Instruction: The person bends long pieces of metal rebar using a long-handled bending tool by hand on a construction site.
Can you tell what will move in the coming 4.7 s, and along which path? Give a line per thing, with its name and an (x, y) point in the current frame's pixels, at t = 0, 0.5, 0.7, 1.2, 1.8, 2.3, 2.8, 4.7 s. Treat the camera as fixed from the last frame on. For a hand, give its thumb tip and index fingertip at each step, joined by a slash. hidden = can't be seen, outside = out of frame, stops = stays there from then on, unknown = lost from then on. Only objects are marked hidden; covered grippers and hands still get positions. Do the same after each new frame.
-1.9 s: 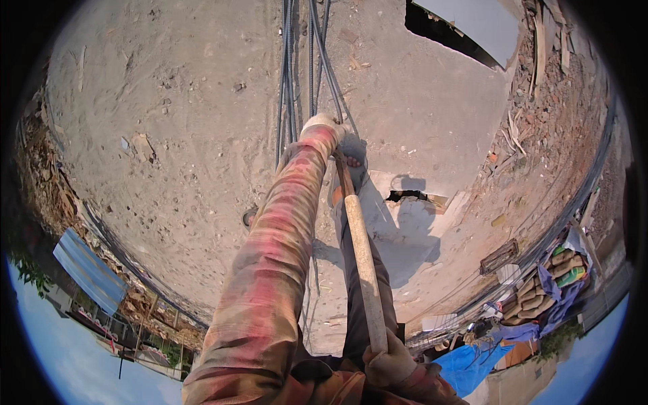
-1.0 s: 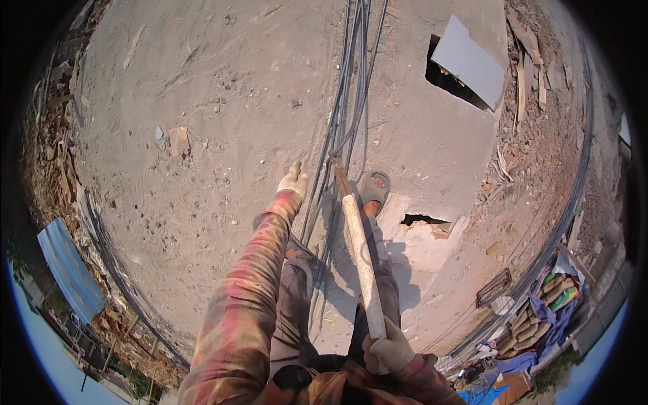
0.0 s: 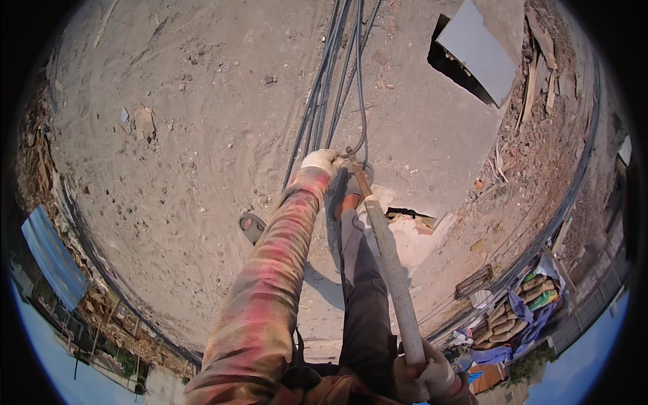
long-handled rebar bending tool: (385, 241) (368, 235) (359, 233) (333, 238) (324, 245) (333, 234) (318, 230) (412, 253)
long kinked steel rebar: (351, 153) (363, 154) (358, 153) (342, 152) (362, 177) (357, 156) (339, 147) (373, 148)
left hand: (340, 160)/(337, 155) (350, 157)/(346, 154) (345, 163)/(341, 150) (306, 338)/(304, 317) (279, 310)/(269, 287) (291, 319)/(290, 306) (277, 317)/(280, 306) (438, 367)/(422, 307)
right hand: (414, 374)/(400, 343) (353, 354)/(352, 337) (337, 347)/(339, 333) (302, 327)/(308, 315) (279, 284)/(277, 277) (298, 299)/(298, 293) (288, 305)/(291, 298) (417, 295)/(399, 299)

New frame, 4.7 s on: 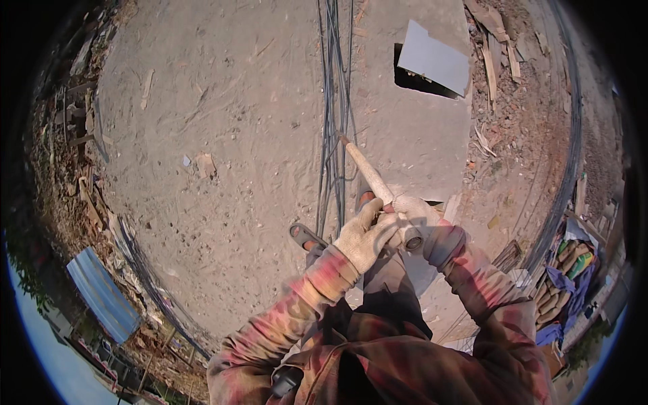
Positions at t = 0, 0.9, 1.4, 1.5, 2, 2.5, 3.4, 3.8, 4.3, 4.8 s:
long-handled rebar bending tool: (371, 174) (371, 172) (346, 174) (317, 178) (300, 169) (356, 202) (383, 191) (381, 199) (362, 209) (385, 195)
long kinked steel rebar: (340, 137) (334, 145) (323, 145) (324, 135) (322, 147) (334, 160) (315, 152) (280, 153) (300, 155) (350, 158)
left hand: (396, 219)/(388, 203) (403, 201)/(395, 192) (344, 171)/(350, 178) (306, 160)/(317, 170) (266, 215)/(268, 190) (300, 216)/(294, 204) (320, 152)/(314, 151) (284, 152)/(279, 153) (308, 150)/(305, 157) (352, 159)/(348, 154)
right hand: (389, 204)/(382, 209) (390, 182)/(381, 189) (339, 162)/(331, 169) (308, 158)/(307, 162) (265, 168)/(261, 173) (361, 231)/(358, 234) (401, 247)/(393, 236) (404, 255)/(399, 248) (375, 269)/(372, 256) (403, 268)/(399, 256)

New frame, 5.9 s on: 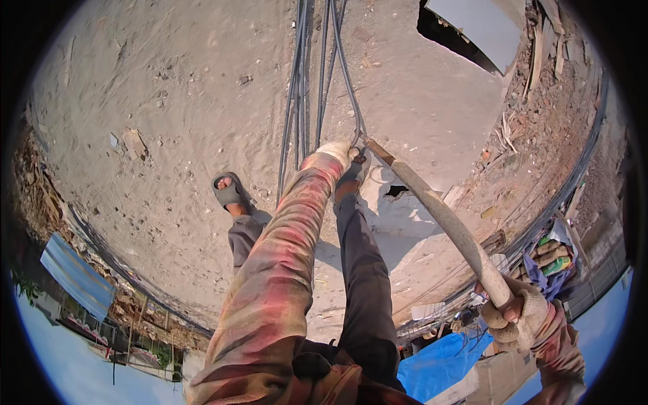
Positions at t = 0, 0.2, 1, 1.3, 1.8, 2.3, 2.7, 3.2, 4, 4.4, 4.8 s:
long-handled rebar bending tool: (433, 202) (440, 199) (392, 227) (402, 231) (420, 212) (360, 250) (355, 228) (289, 217) (333, 271) (229, 277) (196, 241)
long kinked steel rebar: (358, 134) (352, 136) (323, 132) (333, 131) (344, 131) (274, 185) (275, 164) (243, 133) (269, 239) (188, 240) (159, 176)
left hand: (354, 151)/(347, 148) (350, 154)/(344, 147) (320, 151)/(315, 149) (328, 150)/(323, 147) (338, 150)/(329, 137) (401, 216)/(407, 217) (382, 201)/(381, 201) (308, 244)/(314, 246) (200, 334)/(192, 325) (181, 313)/(175, 300) (129, 256)/(126, 239)
right hand: (511, 316)/(480, 289) (526, 303)/(494, 278) (452, 357)/(429, 325) (491, 357)/(470, 322) (498, 329)/(493, 289) (397, 368)/(397, 365) (366, 358)/(371, 342) (311, 321)/(317, 293) (342, 295)/(348, 280) (223, 302)/(238, 289) (203, 282)/(215, 274)

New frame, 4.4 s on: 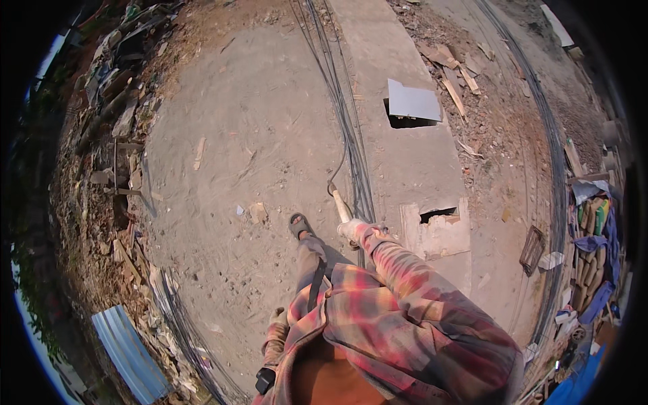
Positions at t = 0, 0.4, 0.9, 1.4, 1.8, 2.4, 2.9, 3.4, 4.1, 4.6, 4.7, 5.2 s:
long-handled rebar bending tool: (343, 211) (320, 221) (323, 228) (378, 219) (389, 232) (380, 236) (357, 207) (357, 220) (368, 216) (372, 225) (372, 225) (370, 217)
long kinked steel rebar: (330, 182) (304, 188) (315, 182) (314, 171) (281, 179) (329, 187) (304, 191) (315, 193) (320, 188) (322, 193) stops
left hand: (286, 312)/(280, 308) (262, 248)/(258, 244) (323, 178)/(315, 173) (320, 158)/(318, 167) (278, 167)/(284, 175) (335, 177)/(334, 184) (305, 182)/(306, 188) (315, 185)/(316, 195) (321, 177)/(323, 186) stops
right hand: (339, 230)/(346, 234) (322, 244)/(328, 246) (330, 268)/(340, 262) (397, 258)/(395, 256) (413, 260)/(410, 257) (398, 257)/(397, 254) (361, 245)/(361, 236) (342, 261)/(347, 260) (344, 249)/(349, 248) (347, 257)/(356, 252) (350, 258)/(359, 253) (349, 248)/(356, 245)

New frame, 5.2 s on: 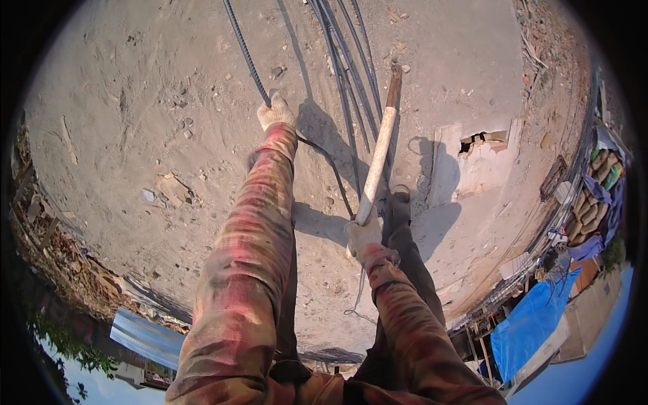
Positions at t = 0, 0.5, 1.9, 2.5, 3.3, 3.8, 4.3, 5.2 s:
long-handled rebar bending tool: (381, 152) (373, 153) (412, 206) (411, 212) (440, 271) (459, 271) (442, 255) (412, 250)
long kinked steel rebar: (276, 116) (277, 123) (298, 101) (328, 182) (400, 146) (415, 147) (422, 145) (413, 179)
left hand: (273, 89)/(281, 104) (253, 88)/(260, 97) (309, 97)/(300, 102) (338, 174)/(336, 182) (412, 142)/(398, 134) (421, 152)/(407, 141) (423, 148)/(414, 141) (422, 298)/(411, 291)
right hand: (349, 223)/(359, 210) (338, 225)/(346, 215) (426, 286)/(430, 276) (422, 293)/(425, 281) (443, 356)/(446, 340) (467, 365)/(471, 351) (437, 362)/(445, 338) (404, 331)/(417, 311)

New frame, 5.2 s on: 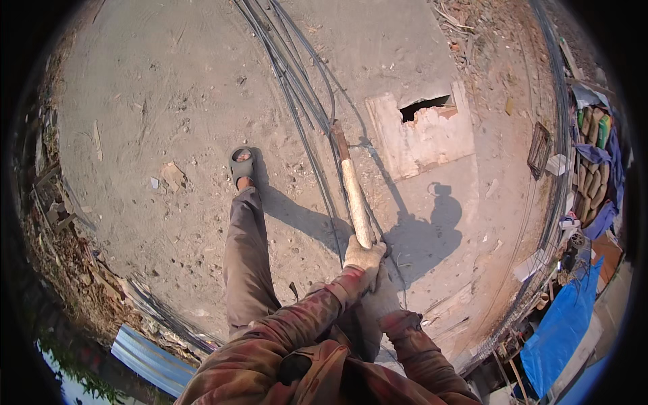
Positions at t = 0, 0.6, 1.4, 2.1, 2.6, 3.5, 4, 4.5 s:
long-handled rebar bending tool: (353, 192) (341, 211) (503, 366) outside outside hidden hidden outside
long kinked steel rebar: (331, 124) (345, 330) stops
left hand: (380, 249)/(370, 246) (350, 221)/(345, 228) (537, 383)/(526, 380) outside outside (315, 315)/(323, 302) (349, 327)/(357, 317) outside
right hand: (362, 286)/(378, 266) (351, 265)/(344, 265) (422, 375)/(425, 365) outside/(419, 396) (378, 394)/(388, 378) (269, 343)/(265, 338) (298, 340)/(295, 336) outside

